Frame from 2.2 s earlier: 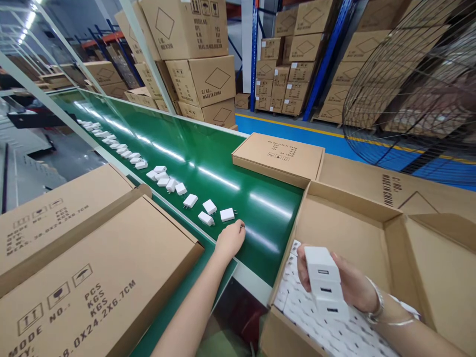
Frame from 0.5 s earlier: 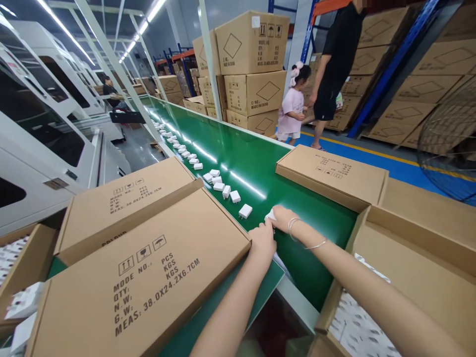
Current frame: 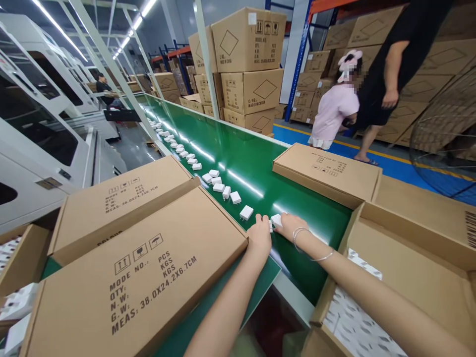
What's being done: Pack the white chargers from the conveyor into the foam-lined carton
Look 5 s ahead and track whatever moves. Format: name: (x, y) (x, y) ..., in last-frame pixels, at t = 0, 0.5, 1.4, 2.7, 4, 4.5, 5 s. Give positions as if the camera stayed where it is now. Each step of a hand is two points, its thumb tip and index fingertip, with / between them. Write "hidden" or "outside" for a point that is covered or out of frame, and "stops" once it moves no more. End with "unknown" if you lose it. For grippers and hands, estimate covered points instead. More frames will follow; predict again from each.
stack of four white chargers: (275, 222) (278, 230) hidden (427, 278) outside (451, 299) hidden
stack of three white chargers: (236, 197) (236, 197) (236, 197) (236, 197) (236, 197) (236, 197) (287, 228)
left hand: (267, 229)/(267, 224) (283, 240)/(272, 228) unknown
right hand: (277, 227)/(283, 220) (278, 234)/(274, 224) (261, 220)/(259, 218) (444, 256)/(389, 254) outside/(466, 293) (444, 293)/(428, 280) unknown

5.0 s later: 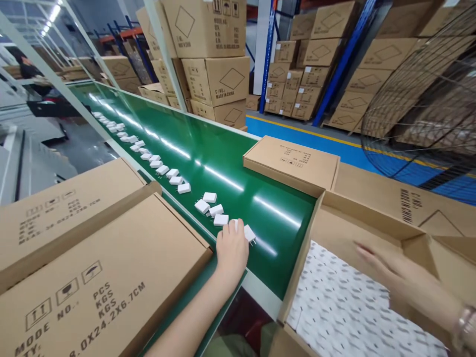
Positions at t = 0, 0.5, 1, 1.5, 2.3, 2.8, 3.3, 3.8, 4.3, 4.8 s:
stack of three white chargers: (247, 233) (250, 233) (264, 243) (262, 243) (258, 242) (267, 242) (390, 312) (395, 326) (406, 274) (397, 292)
stack of four white chargers: (210, 197) (210, 197) (210, 197) (210, 197) (210, 197) (232, 216) (235, 218) (241, 217) (244, 219) (250, 223)
left hand: (240, 236)/(242, 224) (243, 232)/(239, 230) (262, 254)/(262, 238) (265, 256)/(268, 244) (239, 231)/(241, 220) (236, 232)/(240, 221) (230, 232)/(239, 229) (245, 225)/(245, 216) (247, 228)/(248, 211) (252, 234)/(254, 213)

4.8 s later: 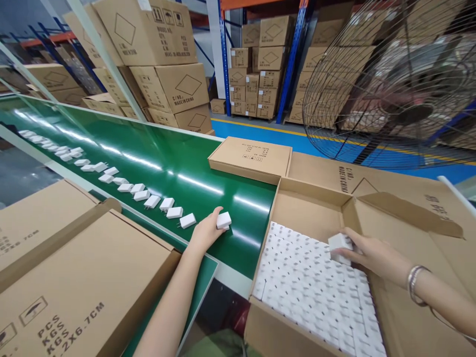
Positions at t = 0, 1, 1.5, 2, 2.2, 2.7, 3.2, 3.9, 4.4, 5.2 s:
stack of four white chargers: (223, 220) (233, 228) (225, 232) (237, 224) (229, 228) (225, 234) (257, 236) (280, 232) (276, 230) (287, 211)
stack of four white chargers: (175, 212) (175, 212) (175, 212) (175, 212) (175, 212) (175, 212) (180, 221) (197, 212) (203, 214) (198, 209)
left hand: (223, 229)/(223, 209) (233, 237)/(235, 224) (230, 245)/(231, 228) (233, 232)/(235, 209) (224, 238)/(226, 211) (221, 239)/(223, 224) (202, 229)/(208, 228) (206, 223)/(196, 216) (211, 224)/(203, 214) (205, 219)/(200, 215)
right hand: (337, 247)/(340, 242) (251, 209)/(248, 208) (201, 213)/(199, 210) (240, 234)/(235, 221) (240, 231)/(232, 220) (228, 242)/(225, 231) (271, 214)/(257, 225) (295, 216)/(279, 232) (294, 215)/(277, 232) (298, 207)/(291, 212)

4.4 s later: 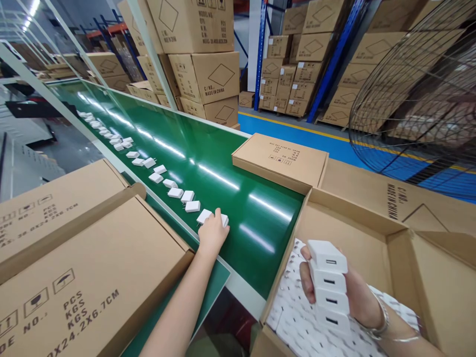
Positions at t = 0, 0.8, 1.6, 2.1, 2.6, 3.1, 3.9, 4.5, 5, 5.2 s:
stack of four white chargers: (329, 285) (334, 246) hidden hidden hidden hidden hidden hidden hidden hidden
stack of four white chargers: (222, 220) (218, 214) (212, 222) (233, 225) (254, 228) (245, 236) (293, 275) (327, 303) stops
pair of white chargers: hidden hidden hidden (193, 208) (193, 208) (193, 208) (206, 215) (208, 214) (225, 223) (227, 224)
right hand: (333, 245)/(308, 262) (338, 234)/(323, 235) (205, 213)/(207, 211) unknown

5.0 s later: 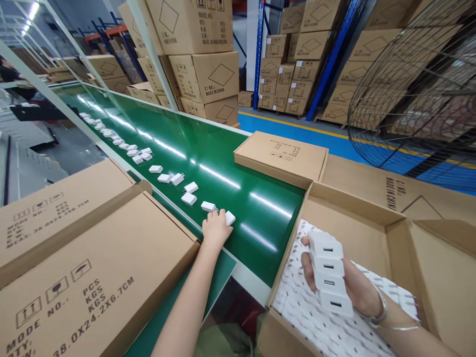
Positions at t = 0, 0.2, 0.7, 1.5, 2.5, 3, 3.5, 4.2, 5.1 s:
stack of four white chargers: (329, 274) (330, 272) (368, 234) hidden hidden hidden hidden hidden hidden
pair of white chargers: (228, 218) (231, 219) (237, 223) (297, 282) (393, 259) hidden hidden hidden hidden
stack of four white chargers: (208, 206) (208, 206) (208, 206) (208, 206) hidden hidden hidden (227, 212) (236, 222)
left hand: (229, 227)/(225, 215) (232, 228)/(228, 214) (237, 234)/(236, 224) (308, 301)/(311, 272) (233, 228)/(242, 215) (240, 235)/(243, 224) (248, 238)/(252, 227) (231, 225)/(229, 213) (231, 233)/(239, 219)
right hand: (325, 238)/(303, 245) (324, 238)/(303, 246) (365, 224)/(356, 221) (308, 253)/(282, 245) (385, 250)/(384, 255) (291, 210)/(288, 211) (203, 218)/(202, 212) (244, 218)/(234, 210) (253, 204)/(254, 208)

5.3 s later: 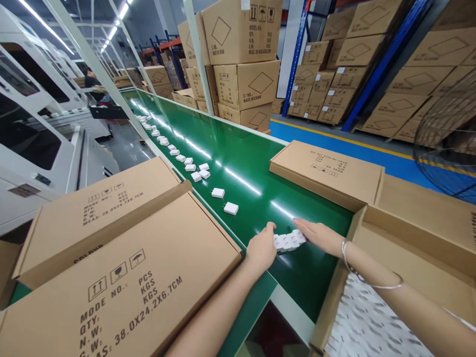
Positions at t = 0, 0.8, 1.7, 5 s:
stack of four white chargers: (289, 240) (342, 256) (450, 323) hidden
white charger: (231, 208) (231, 208) (231, 208) (268, 228)

